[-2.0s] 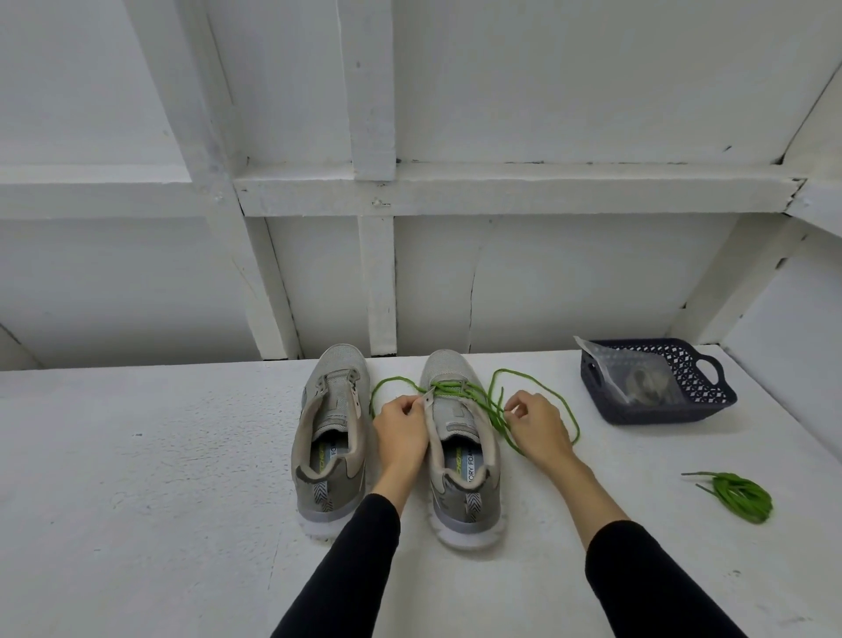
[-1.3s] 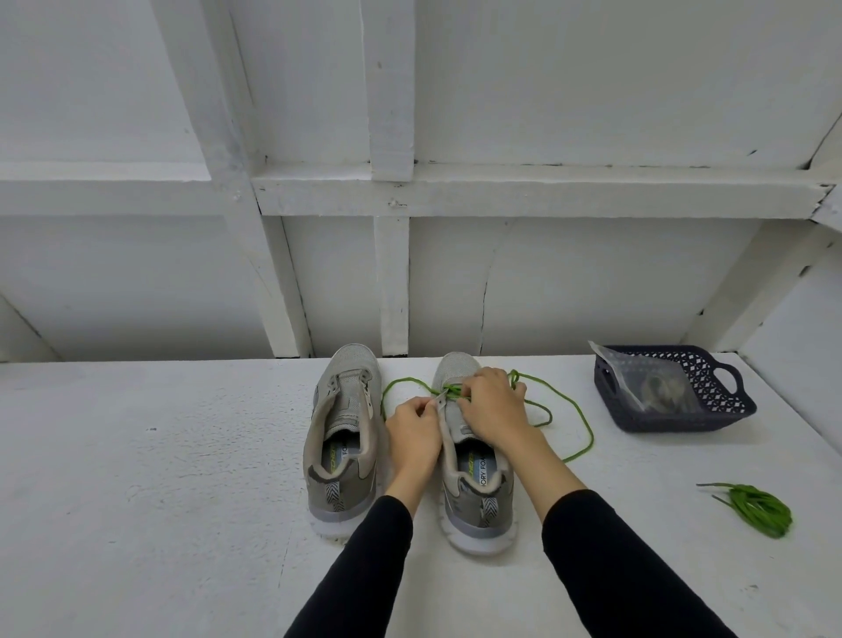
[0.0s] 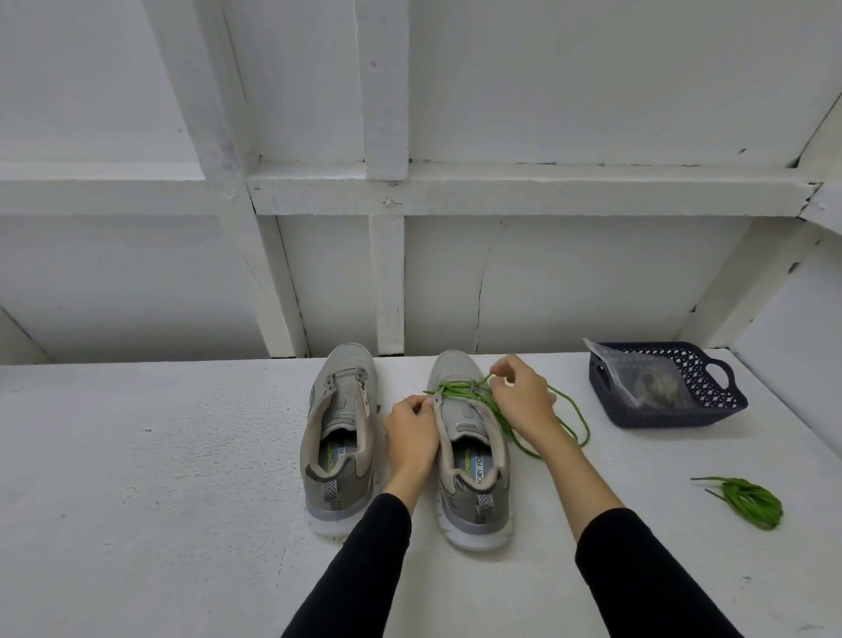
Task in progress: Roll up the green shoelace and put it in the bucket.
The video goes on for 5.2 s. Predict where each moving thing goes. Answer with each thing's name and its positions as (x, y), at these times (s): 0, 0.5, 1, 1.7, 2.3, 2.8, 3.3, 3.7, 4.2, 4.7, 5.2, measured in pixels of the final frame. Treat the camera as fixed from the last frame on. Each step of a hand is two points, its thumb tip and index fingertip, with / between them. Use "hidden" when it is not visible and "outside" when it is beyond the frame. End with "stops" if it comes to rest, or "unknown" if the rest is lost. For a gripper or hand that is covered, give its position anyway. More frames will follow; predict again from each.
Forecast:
green shoelace: (492, 400) (504, 386) (498, 397) (497, 394) (525, 396) (528, 395) (529, 394) (533, 393) (526, 398) stops
left hand: (425, 398)/(434, 401) (426, 398)/(436, 402) (422, 400)/(431, 403) (423, 401)/(432, 404) (425, 400)/(433, 404) (430, 392)/(434, 400) (447, 381)/(463, 372) (466, 385)/(465, 390) (409, 377)/(415, 376) (459, 378)/(470, 375) (460, 382)/(461, 388)
right hand: (496, 378)/(488, 373) (466, 386)/(463, 394) (518, 386)/(521, 381) (491, 393)/(494, 422) (472, 383)/(485, 375) (507, 398)/(506, 421) (495, 388)/(491, 406) (503, 391)/(499, 410) (501, 390)/(498, 406) stops

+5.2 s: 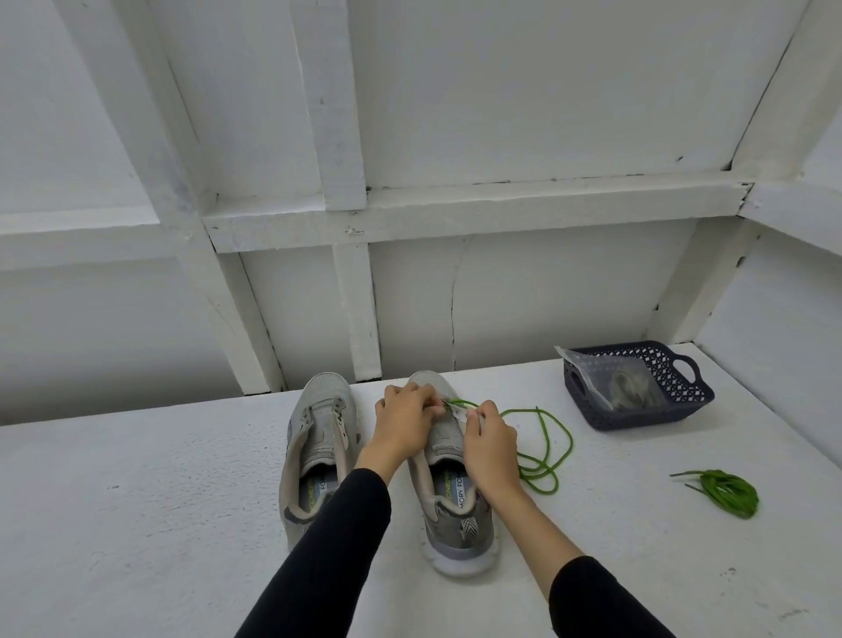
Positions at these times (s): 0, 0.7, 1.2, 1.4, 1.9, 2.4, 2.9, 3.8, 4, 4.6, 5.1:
green shoelace: (508, 413) (473, 408) (505, 422) (504, 421) (492, 416) (454, 405) (474, 407) (488, 407) (487, 408) (494, 412) (478, 405)
left hand: (438, 402)/(440, 408) (370, 362)/(376, 365) (446, 399)/(442, 388) (436, 401)/(444, 404) (435, 390)/(439, 399) (342, 348)/(347, 346) (439, 402)/(440, 400) (391, 354)/(388, 366) (425, 393)/(408, 369) (422, 383)/(431, 394) (377, 359)/(386, 366)
right hand: (474, 408)/(472, 425) (480, 409)/(480, 431) (480, 409)/(479, 430) (475, 409)/(477, 433) (470, 430)/(476, 460) (473, 430)/(476, 457) (474, 427)/(475, 456) (476, 427)/(475, 433) stops

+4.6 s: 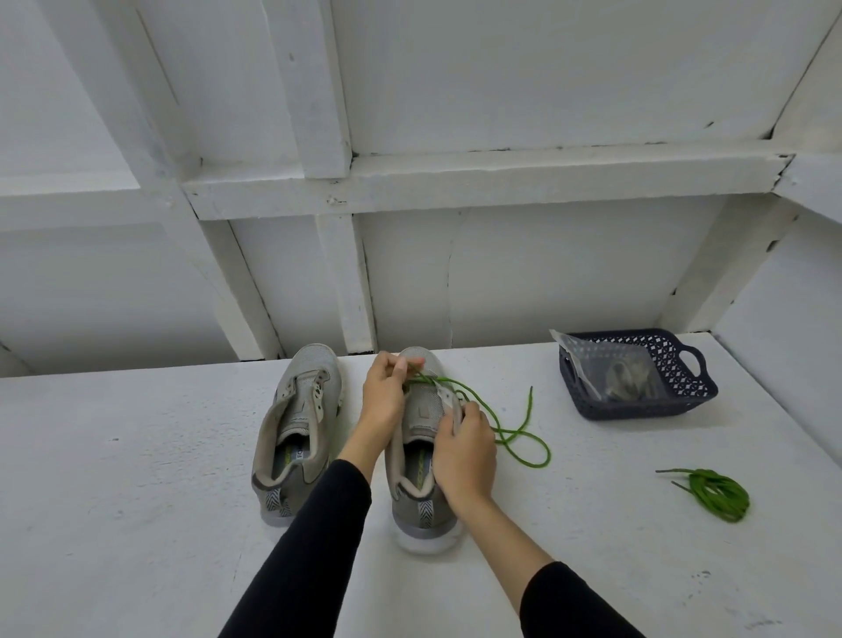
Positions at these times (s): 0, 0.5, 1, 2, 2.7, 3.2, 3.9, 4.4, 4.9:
green shoelace: (471, 395) (455, 387) (449, 385) (383, 378) (383, 381) (390, 381) (368, 388) (387, 388) (376, 402)
left hand: (403, 360)/(410, 372) (357, 334)/(366, 341) (384, 364)/(398, 352) (338, 291)/(343, 298) (387, 341)/(391, 349) (396, 367)/(400, 364) (341, 304)/(352, 312) (386, 363)/(390, 372) (392, 365)/(391, 370)
right hand: (450, 409)/(457, 405) (450, 410)/(455, 409) (450, 408)/(454, 401) (447, 410)/(440, 382) stops

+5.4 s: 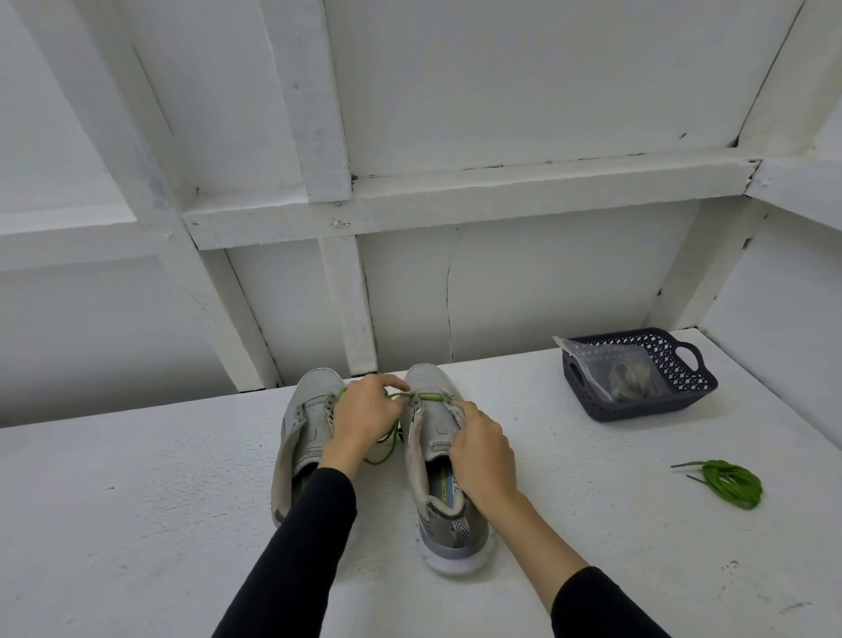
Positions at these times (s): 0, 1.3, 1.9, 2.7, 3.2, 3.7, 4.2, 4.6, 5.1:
green shoelace: (392, 424) (376, 413) (474, 474) (475, 467) (535, 462) (539, 453) (539, 429) (553, 393) (572, 409)
left hand: (407, 392)/(410, 389) (437, 373)/(445, 386) (594, 386)/(599, 402) (581, 407)/(578, 393) (538, 338)/(545, 331) (573, 388)/(594, 404) (497, 337)/(522, 346) (545, 332)/(587, 342) (563, 337)/(604, 415)
right hand: (466, 423)/(458, 398) (495, 413)/(491, 400) (654, 387)/(643, 385) (610, 403)/(617, 374) (603, 401)/(602, 420) (608, 346)/(607, 365) (596, 400)/(594, 424) (587, 373)/(581, 392) (599, 358)/(600, 381)

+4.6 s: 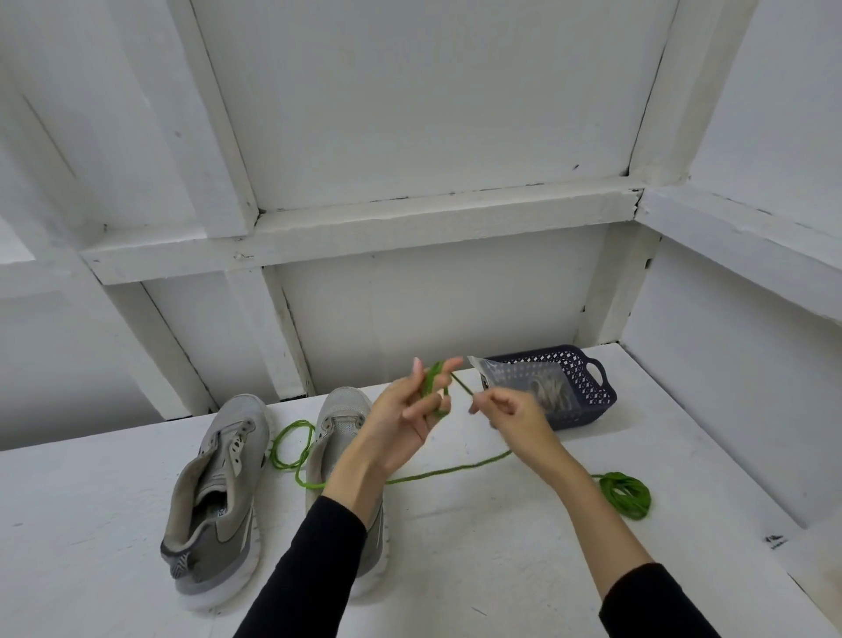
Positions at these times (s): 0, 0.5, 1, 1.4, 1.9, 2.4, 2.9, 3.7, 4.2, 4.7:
green shoelace: (437, 414) (451, 430) (431, 435) (416, 381) (428, 383) (451, 432) (450, 440) (439, 381) (454, 434) (434, 405)
left hand: (424, 358)/(464, 365) (440, 362)/(481, 435) (429, 368)/(462, 405) (358, 338)/(422, 346) (370, 335)/(444, 363) (427, 358)/(475, 442) (437, 369)/(477, 444) (392, 337)/(459, 367) (461, 449)/(472, 449) (406, 379)/(419, 392)
right hand: (475, 394)/(469, 412) (479, 380)/(482, 402) (482, 391)/(479, 415) (464, 431)/(461, 455) (482, 400)/(476, 419) (497, 384)/(491, 405) (500, 378)/(496, 394) (479, 403)/(472, 420) (480, 387)/(482, 402) (485, 391)/(470, 401)

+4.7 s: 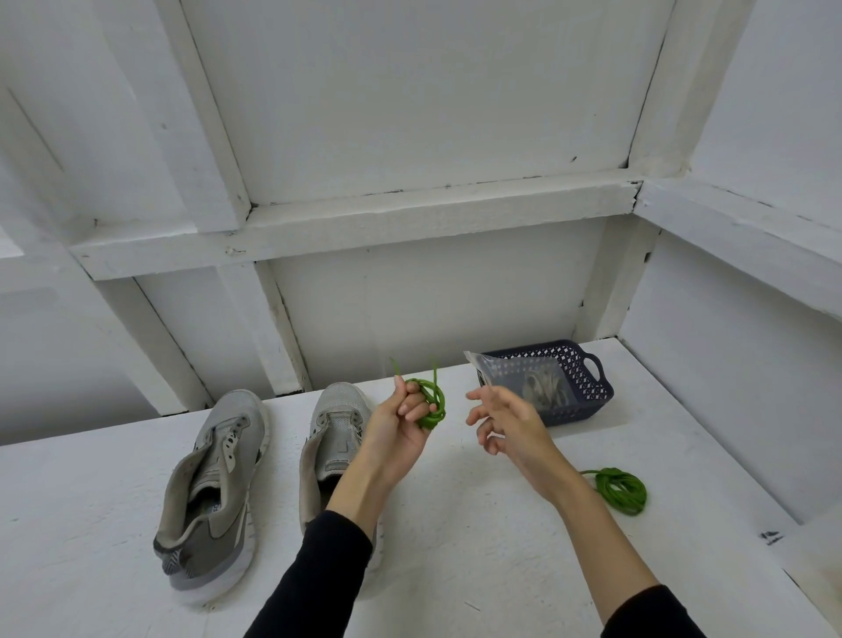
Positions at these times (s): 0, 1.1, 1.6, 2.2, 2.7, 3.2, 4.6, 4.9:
green shoelace: (428, 401) (447, 416) (450, 424) (453, 415) (463, 410) (460, 418) (465, 424) (492, 429)
left hand: (400, 375)/(413, 388) (437, 394)/(441, 404) (445, 401)/(443, 414) (443, 395)/(449, 416) (447, 387)/(457, 411) (451, 399)/(454, 422) (451, 418)/(458, 399) (481, 408)/(485, 412)
right hand: (478, 388)/(464, 398) (466, 402)/(456, 414) (456, 427)/(451, 434) (471, 407)/(459, 412) (478, 398)/(473, 395) (473, 412)/(460, 425) (483, 426)/(479, 424) (508, 430)/(509, 423)

